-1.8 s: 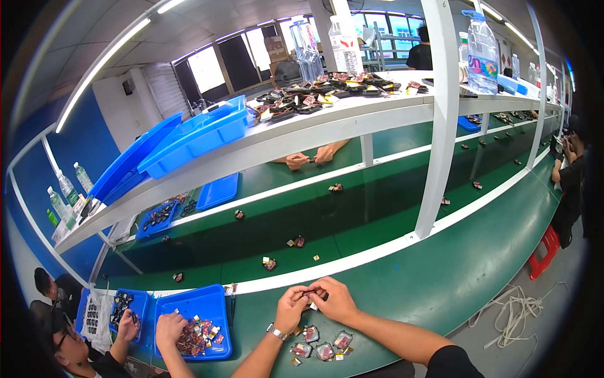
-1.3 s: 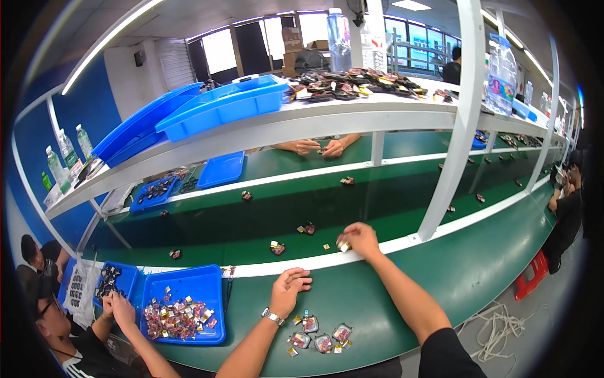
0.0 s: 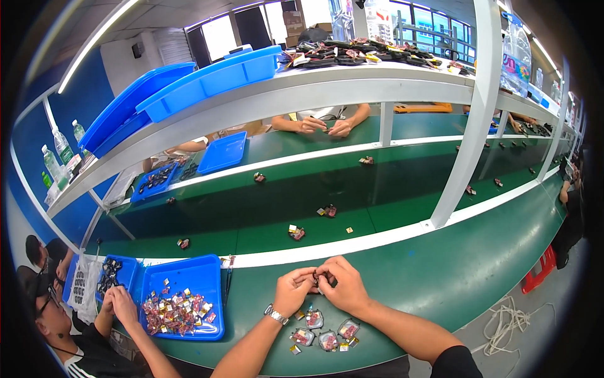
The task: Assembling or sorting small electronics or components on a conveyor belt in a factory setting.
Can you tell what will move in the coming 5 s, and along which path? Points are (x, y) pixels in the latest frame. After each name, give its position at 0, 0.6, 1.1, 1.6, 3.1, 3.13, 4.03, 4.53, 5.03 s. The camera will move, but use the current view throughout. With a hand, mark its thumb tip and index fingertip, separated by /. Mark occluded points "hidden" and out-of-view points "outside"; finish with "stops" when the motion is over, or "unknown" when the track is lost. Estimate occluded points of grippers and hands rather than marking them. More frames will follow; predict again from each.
small black electronic module with battery: (316, 279) (338, 241) (351, 197) (440, 193) stops
small black electronic module with battery: (328, 211) (328, 211) (328, 211) (313, 283) (326, 273) (326, 273) (328, 272) (324, 271) (321, 268)
left hand: (312, 277)/(316, 270) (304, 271)/(305, 259) (310, 272)/(313, 266) (311, 275)/(321, 268) (311, 280)/(315, 268) (310, 280)/(314, 267) (306, 277)/(311, 268) stops
right hand: (323, 277)/(321, 272) (345, 230)/(345, 229) (343, 217)/(350, 197) (331, 284)/(315, 258) (322, 288)/(320, 285) (322, 287)/(320, 285) (317, 285)/(315, 278) (315, 285)/(309, 277) (316, 282)/(312, 273)

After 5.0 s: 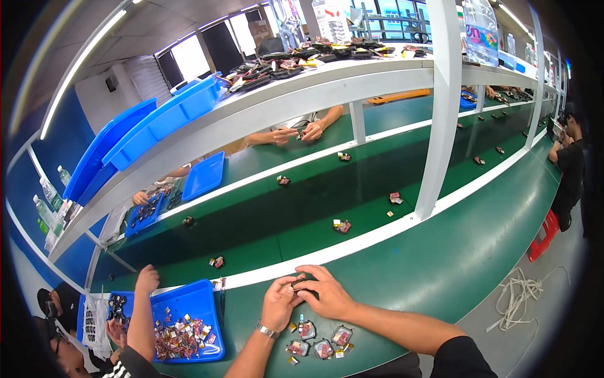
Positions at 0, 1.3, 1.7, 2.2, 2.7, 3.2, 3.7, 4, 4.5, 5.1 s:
small black electronic module with battery: (299, 283) (295, 286) (294, 290) (300, 288) (308, 253) (348, 228) stops
small black electronic module with battery: (343, 227) (343, 227) (343, 227) (343, 227) (343, 227) (391, 212) (425, 217) (361, 302) (266, 322) (262, 301)
left hand: (291, 287)/(293, 279) (297, 287)/(299, 278) (298, 286)/(299, 279) (300, 289)/(300, 281) (286, 283)/(280, 272) (283, 283)/(284, 277) (271, 283)/(270, 275) (274, 278)/(286, 277) (296, 287)/(303, 276) (301, 289)/(303, 275)
right hand: (303, 294)/(296, 286) (307, 291)/(306, 284) (305, 290)/(303, 283) (306, 286)/(305, 280) (308, 249)/(310, 246) (372, 215)/(383, 197) (359, 221)/(368, 204) (313, 291)/(296, 260) (317, 294)/(296, 277) (310, 291)/(307, 287)

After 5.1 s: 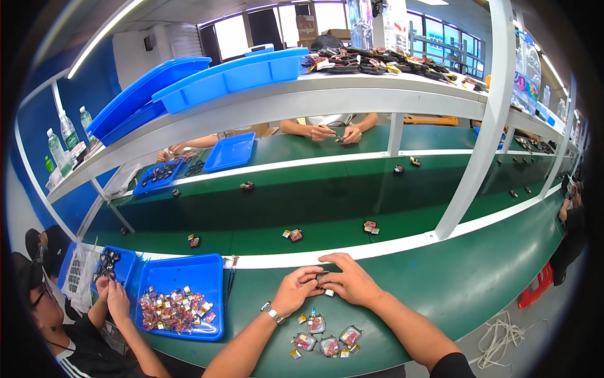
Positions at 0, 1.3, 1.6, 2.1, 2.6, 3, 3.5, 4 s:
small black electronic module with battery: (321, 281) (349, 272) (350, 272) (344, 271) (336, 269) (333, 269) (335, 272) (344, 273)
right hand: (327, 286)/(325, 281) (320, 287)/(317, 280) (319, 286)/(315, 279) (322, 284)/(318, 273) (324, 279)/(328, 274) (322, 281)/(325, 277) (323, 279)/(327, 272) (322, 282)/(325, 268)

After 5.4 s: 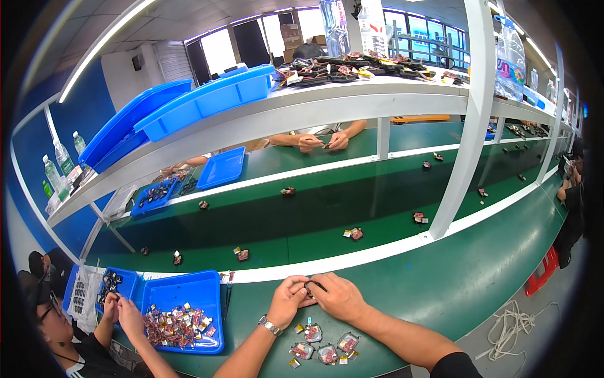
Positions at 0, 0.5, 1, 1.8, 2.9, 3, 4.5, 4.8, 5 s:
small black electronic module with battery: (310, 288) (308, 290) (306, 290) (320, 283) (350, 246) (347, 238) (369, 244) stops
small black electronic module with battery: (355, 233) (355, 233) (355, 233) (355, 233) (355, 233) (355, 233) (308, 304) (306, 297) (304, 297)
left hand: (305, 290)/(307, 281) (307, 290)/(309, 281) (307, 290)/(309, 281) (304, 292)/(305, 283) (302, 283)/(298, 269) (300, 284)/(297, 270) (297, 281)/(312, 281) (302, 285)/(310, 276) (303, 287)/(310, 277)
right hand: (318, 294)/(316, 287) (318, 295)/(315, 288) (318, 295)/(315, 287) (317, 293)/(313, 285) (326, 253)/(326, 247) (329, 243)/(330, 238) (321, 296)/(308, 269) (319, 296)/(308, 279) (316, 293)/(309, 282)

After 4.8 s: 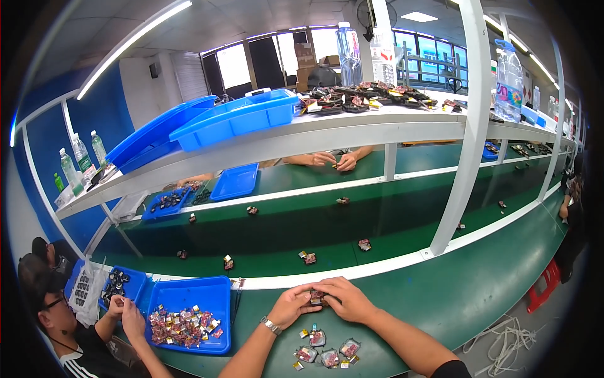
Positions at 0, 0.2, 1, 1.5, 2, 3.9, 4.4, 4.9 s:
right hand: (325, 304)/(315, 287) (322, 302)/(316, 290) (323, 302)/(322, 297) (320, 304)/(320, 299) (320, 303)/(316, 296) (322, 295)/(324, 290) (322, 299)/(318, 292) (324, 299)/(318, 293)

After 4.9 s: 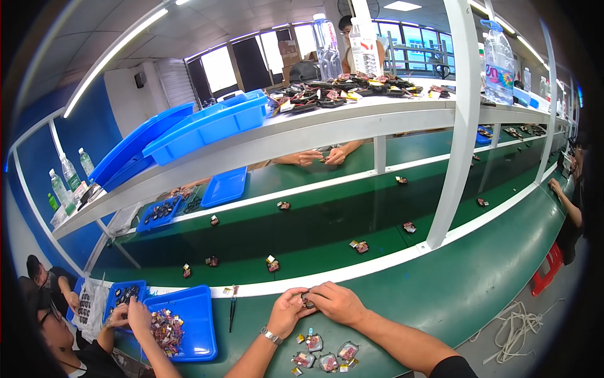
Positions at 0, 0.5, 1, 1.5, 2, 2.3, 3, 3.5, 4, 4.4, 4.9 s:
small black electronic module with battery: (308, 301) (313, 302) (312, 299) (317, 301) (323, 283) (335, 253) (345, 256) stops
small black electronic module with battery: (361, 247) (361, 247) (361, 247) (361, 247) (361, 247) (361, 247) (312, 319) (303, 309) (305, 309) stops
left hand: (302, 299)/(306, 290) (305, 299)/(307, 292) (303, 300)/(307, 291) (304, 300)/(305, 294) (301, 299)/(297, 284) (303, 299)/(305, 289) (303, 295)/(316, 293) (309, 301)/(314, 292) (311, 307)/(315, 295) (312, 309)/(314, 294) (308, 304)/(313, 294)
right hand: (318, 303)/(311, 297) (317, 302)/(315, 295) (312, 303)/(314, 299) (313, 300)/(311, 293) (320, 277)/(322, 272) (341, 247)/(345, 242) (329, 309)/(317, 284) (320, 307)/(319, 302) (320, 311)/(317, 304) (318, 308)/(317, 303) (316, 308)/(315, 304)

